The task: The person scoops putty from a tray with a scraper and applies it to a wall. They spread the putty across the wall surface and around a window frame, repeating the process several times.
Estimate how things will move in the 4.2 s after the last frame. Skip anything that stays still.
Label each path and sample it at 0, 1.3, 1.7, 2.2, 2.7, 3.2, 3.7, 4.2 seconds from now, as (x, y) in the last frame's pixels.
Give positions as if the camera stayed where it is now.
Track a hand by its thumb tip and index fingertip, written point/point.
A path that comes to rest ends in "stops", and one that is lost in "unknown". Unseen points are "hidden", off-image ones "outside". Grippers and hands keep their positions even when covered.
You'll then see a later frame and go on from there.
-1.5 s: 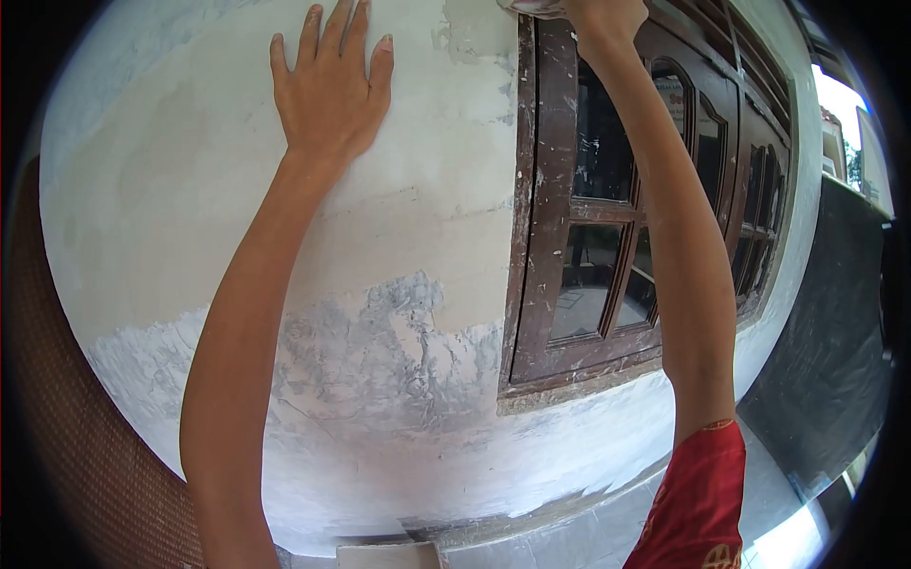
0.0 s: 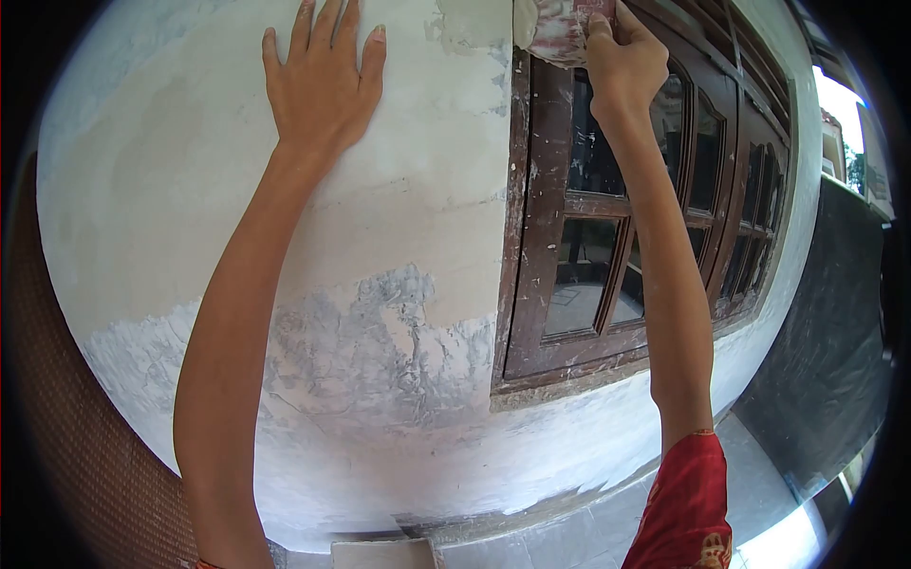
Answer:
red putty scraper: (558, 31) (518, 4) (507, 14) (494, 29) (510, 38) (555, 31) (518, 33) (491, 20)
right hand: (589, 13)/outside outside outside (540, 4)/outside (546, 23)/(559, 1) (585, 21)/(585, 0) (554, 24)/(557, 10) outside

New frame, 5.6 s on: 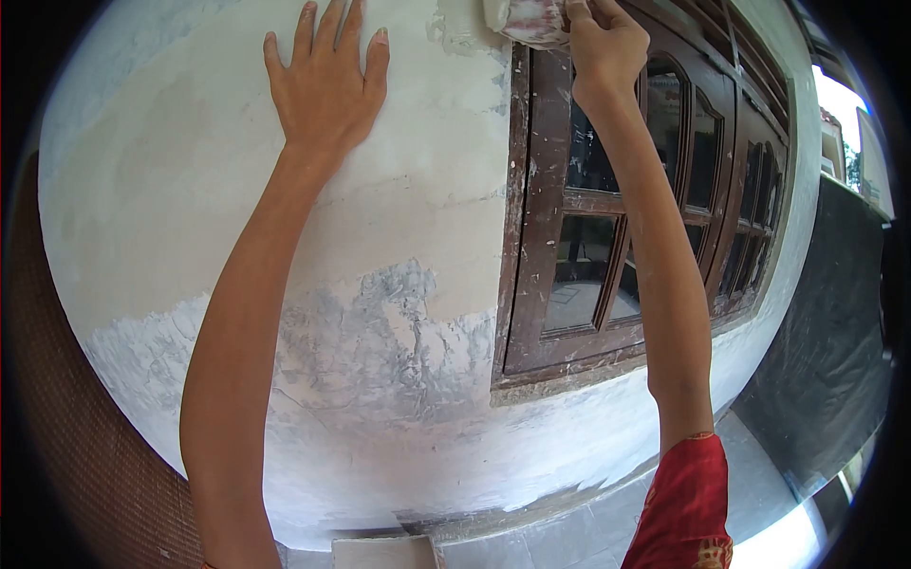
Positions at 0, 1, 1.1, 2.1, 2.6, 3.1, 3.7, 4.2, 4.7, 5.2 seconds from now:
red putty scraper: (530, 21) (553, 25) (572, 26) (507, 36) (551, 39) (477, 43) (407, 425) (350, 517) (371, 563) outside
right hand: outside (591, 7)/outside (599, 6)/outside (557, 14)/outside (599, 23)/(602, 11) (542, 30)/(558, 19) (454, 446)/(466, 399) (359, 526)/(371, 507) (374, 563)/(382, 555) outside

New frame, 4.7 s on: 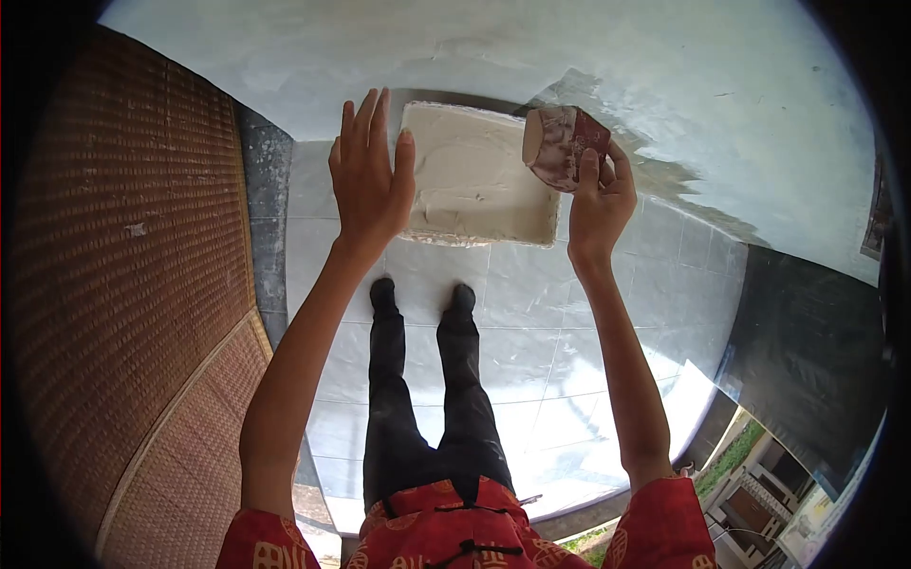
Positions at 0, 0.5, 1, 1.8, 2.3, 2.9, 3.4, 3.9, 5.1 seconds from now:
red putty scraper: (564, 147) (463, 192) (443, 210) (442, 216) (451, 216) (466, 122) hidden hidden hidden
left hand: (407, 136)/(384, 94) (396, 206)/(377, 184) (390, 223)/(382, 204) (392, 224)/(383, 204) (391, 224)/(383, 204) (348, 115)/(322, 73) unknown
right hand: (586, 149)/(591, 137) (479, 194)/(478, 180) (458, 208)/(449, 199) (453, 212)/(445, 202) (460, 206)/(448, 197) (511, 98)/(496, 87) unknown

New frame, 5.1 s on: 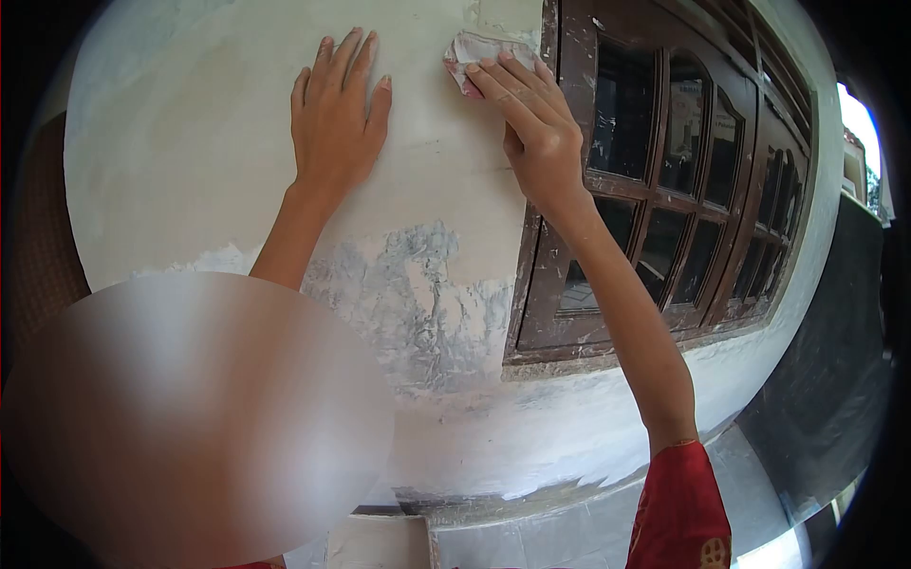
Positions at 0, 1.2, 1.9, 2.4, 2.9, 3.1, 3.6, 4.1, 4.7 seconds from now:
red putty scraper: (484, 60) (532, 48) (583, 29) (520, 27) (585, 41) (525, 56) (575, 60) (549, 35) (583, 34)
left hand: (383, 84)/(374, 36) (395, 42)/outside unknown
right hand: (505, 109)/(471, 71) (567, 38)/(579, 13) (623, 19)/(635, 3) (574, 6)/outside (610, 31)/(623, 15) (575, 42)/(587, 20) (596, 51)/(610, 36) (589, 29)/(600, 12) (603, 28)/(612, 15)

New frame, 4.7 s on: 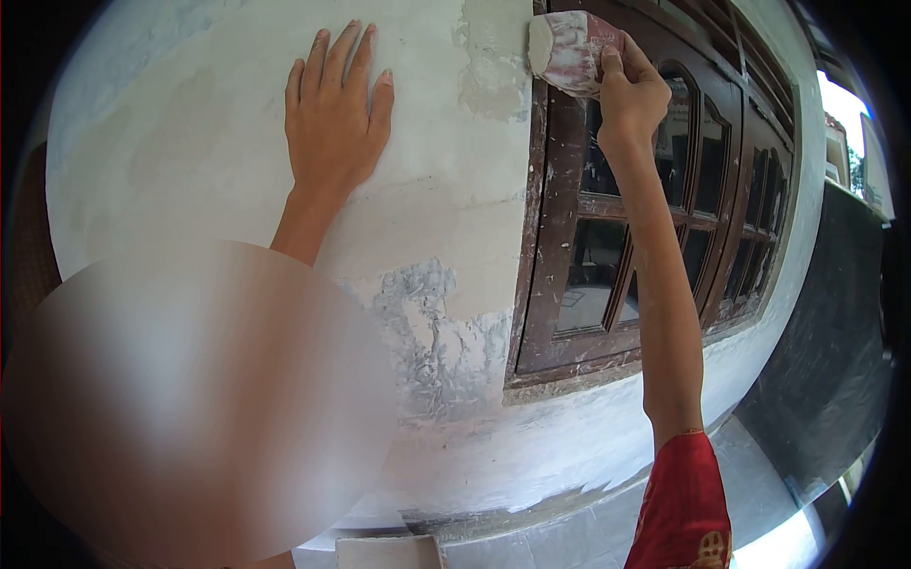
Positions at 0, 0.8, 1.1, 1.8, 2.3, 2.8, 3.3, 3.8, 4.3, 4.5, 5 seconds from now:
red putty scraper: (574, 53) (564, 23) (581, 26) (576, 42) (537, 41) (533, 44) (565, 40) (519, 38) (546, 33) (559, 36) (580, 53)
right hand: (595, 46)/(603, 31) (596, 6)/outside (604, 9)/outside (599, 32)/(603, 15) (589, 27)/(600, 12) (571, 28)/(581, 17) (594, 25)/(604, 12) (571, 23)/(582, 7) (581, 15)/(591, 1) (596, 20)/(601, 7) (620, 42)/(621, 29)

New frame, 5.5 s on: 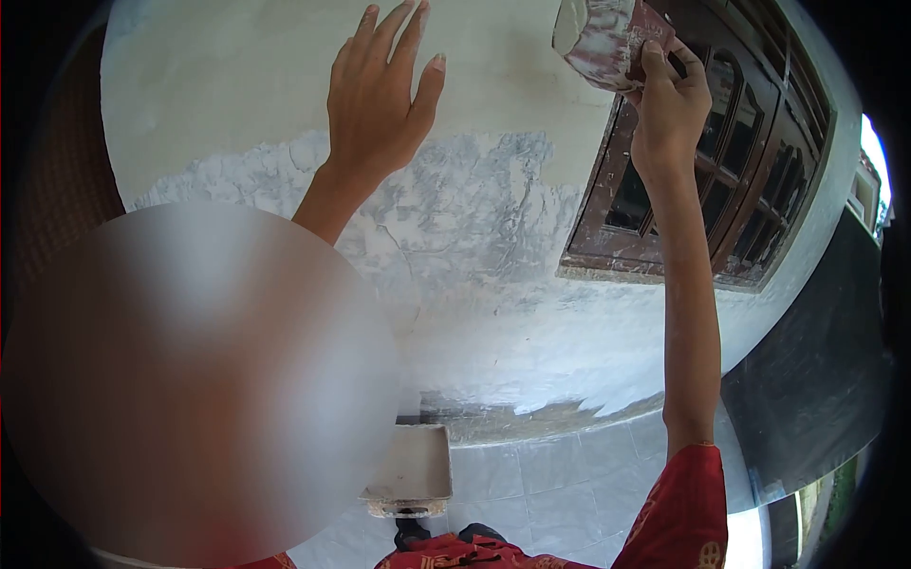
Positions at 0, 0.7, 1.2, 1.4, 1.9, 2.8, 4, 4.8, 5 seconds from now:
red putty scraper: (609, 43) (511, 292) (419, 412) (409, 443) (390, 478) (383, 487) (377, 439) (502, 251) (571, 182)
right hand: (649, 49)/(658, 45) (538, 297)/(547, 275) (429, 411)/(440, 402) (418, 441)/(424, 432) (399, 476)/(393, 468) (390, 484)/(382, 479) (385, 436)/(386, 428) (530, 258)/(513, 252) (601, 194)/(581, 187)

